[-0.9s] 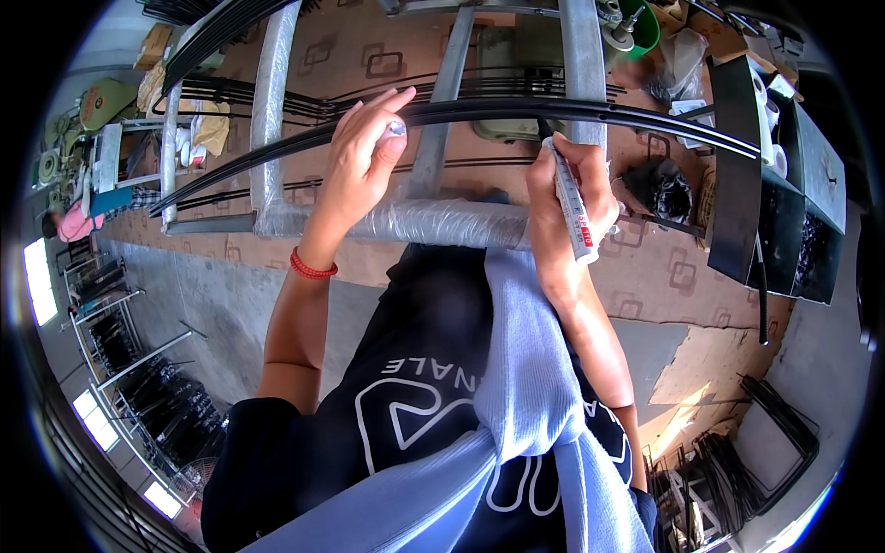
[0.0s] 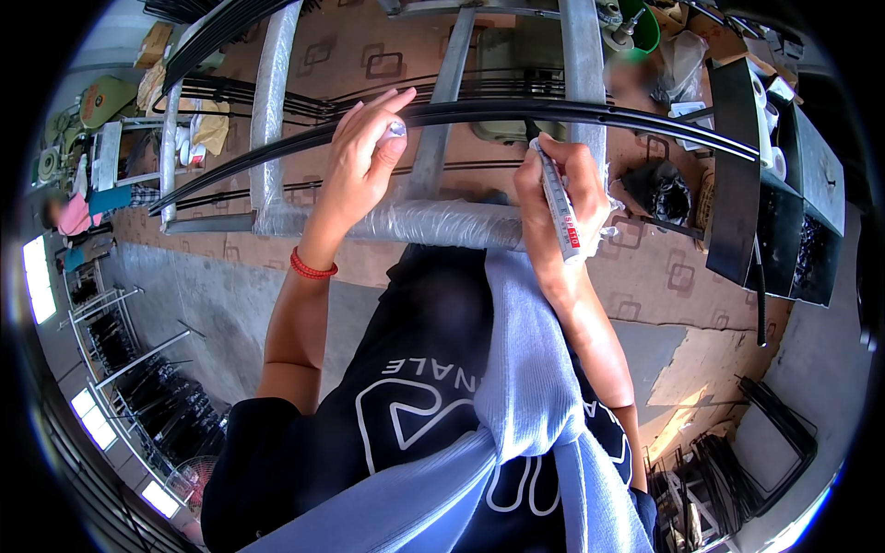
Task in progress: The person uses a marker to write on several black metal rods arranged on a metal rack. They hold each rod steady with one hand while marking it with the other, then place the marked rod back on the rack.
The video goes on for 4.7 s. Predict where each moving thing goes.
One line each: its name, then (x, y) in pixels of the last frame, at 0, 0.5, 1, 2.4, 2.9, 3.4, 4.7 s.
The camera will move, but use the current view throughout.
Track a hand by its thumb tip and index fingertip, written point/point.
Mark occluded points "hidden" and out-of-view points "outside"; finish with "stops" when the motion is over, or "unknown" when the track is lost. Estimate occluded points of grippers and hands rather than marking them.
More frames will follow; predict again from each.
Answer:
white marker pen: (555, 195) (571, 195) (582, 195) (613, 199) (628, 201) (625, 218) (605, 202)
bunch of long black metal rods: (449, 111) (452, 110) (458, 111) (463, 110) (465, 109) (481, 108) (479, 106)
left hand: (408, 134)/(411, 100) (407, 135)/(411, 101) (406, 135)/(403, 125) (404, 135)/(410, 99) (403, 135)/(410, 102) (399, 134)/(392, 136) (395, 133)/(387, 139)
right hand: (531, 162)/(544, 145) (547, 163)/(560, 146) (559, 161)/(574, 146) (591, 161)/(602, 154) (612, 160)/(621, 156) (612, 177)/(625, 169) (587, 171)/(604, 155)

